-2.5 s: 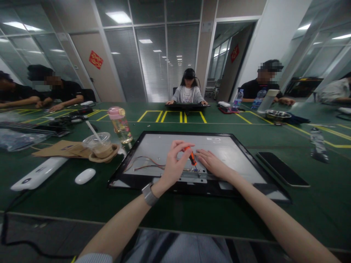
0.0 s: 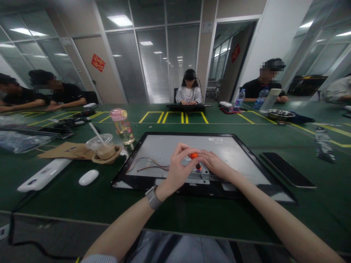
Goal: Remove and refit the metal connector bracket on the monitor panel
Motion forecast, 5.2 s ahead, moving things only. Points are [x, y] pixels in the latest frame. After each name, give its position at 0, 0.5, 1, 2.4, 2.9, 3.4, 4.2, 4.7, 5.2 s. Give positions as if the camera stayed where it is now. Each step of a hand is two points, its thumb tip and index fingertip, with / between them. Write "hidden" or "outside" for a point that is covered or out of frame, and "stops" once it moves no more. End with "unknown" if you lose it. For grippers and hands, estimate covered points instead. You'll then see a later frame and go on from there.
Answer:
left hand: [201, 157]/[200, 154] [190, 150]/[195, 148] [189, 150]/[194, 146] [195, 153]/[203, 149] [193, 153]/[202, 148] [199, 156]/[200, 152] [192, 153]/[198, 147] [190, 151]/[197, 149] [189, 149]/[195, 147]

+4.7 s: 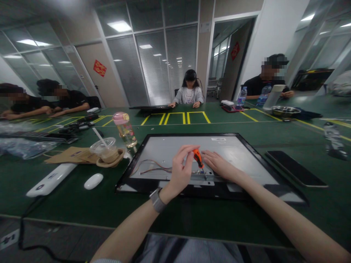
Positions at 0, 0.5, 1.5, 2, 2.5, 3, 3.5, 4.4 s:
left hand: [193, 152]/[201, 150] [192, 150]/[198, 148] [194, 152]/[198, 147] [197, 154]/[200, 150] [197, 154]/[200, 150] [194, 153]/[203, 150] [199, 156]/[202, 152] [197, 156]/[201, 152]

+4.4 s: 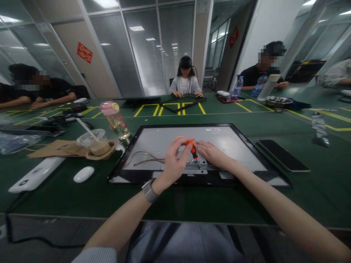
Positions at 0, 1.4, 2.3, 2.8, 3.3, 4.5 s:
left hand: [190, 146]/[194, 142] [192, 145]/[195, 138] [188, 143]/[194, 136] [187, 143]/[193, 133] [188, 143]/[193, 134] [190, 143]/[193, 140]

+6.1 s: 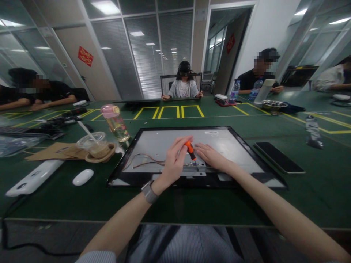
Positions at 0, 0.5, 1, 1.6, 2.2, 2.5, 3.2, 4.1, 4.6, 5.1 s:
orange and black screwdriver: [192, 154] [192, 154] [192, 156] [192, 154] [192, 157] [191, 154] [191, 156] [192, 155] [183, 149] [178, 147]
left hand: [187, 147]/[193, 138] [188, 147]/[194, 140] [194, 151]/[195, 141] [190, 149]/[194, 139] [194, 151]/[194, 145] [189, 148]/[194, 140] [191, 148]/[192, 145] [191, 148]/[192, 139] [188, 146]/[184, 135] [186, 145]/[180, 137]

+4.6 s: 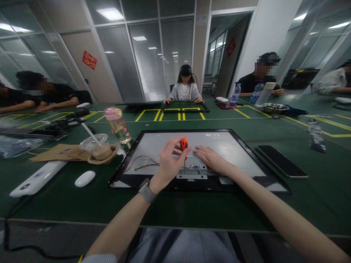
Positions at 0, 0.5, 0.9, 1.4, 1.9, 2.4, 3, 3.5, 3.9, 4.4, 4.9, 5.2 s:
orange and black screwdriver: [184, 151] [179, 149] [179, 148] [181, 149] [178, 153] [176, 152] [179, 154] [177, 153] [178, 152] [178, 153] [178, 154] [181, 152]
left hand: [190, 149]/[186, 137] [188, 148]/[182, 139] [187, 146]/[180, 138] [184, 146]/[183, 139] [175, 139]/[181, 141] [174, 138]/[180, 141] [184, 141]/[186, 146] [176, 138]/[182, 147] [175, 137]/[179, 140] [177, 139]/[182, 140] [183, 142]/[184, 141] [183, 142]/[184, 136]

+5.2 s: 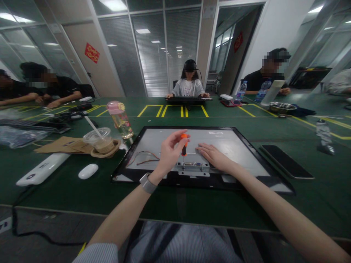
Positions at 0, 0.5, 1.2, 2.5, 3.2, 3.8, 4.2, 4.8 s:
left hand: [186, 139]/[187, 133] [185, 138]/[188, 137] [179, 136]/[187, 134] [182, 139]/[187, 136] [182, 138]/[187, 132] [182, 139]/[186, 134] [183, 140]/[187, 134] [185, 141]/[189, 137]

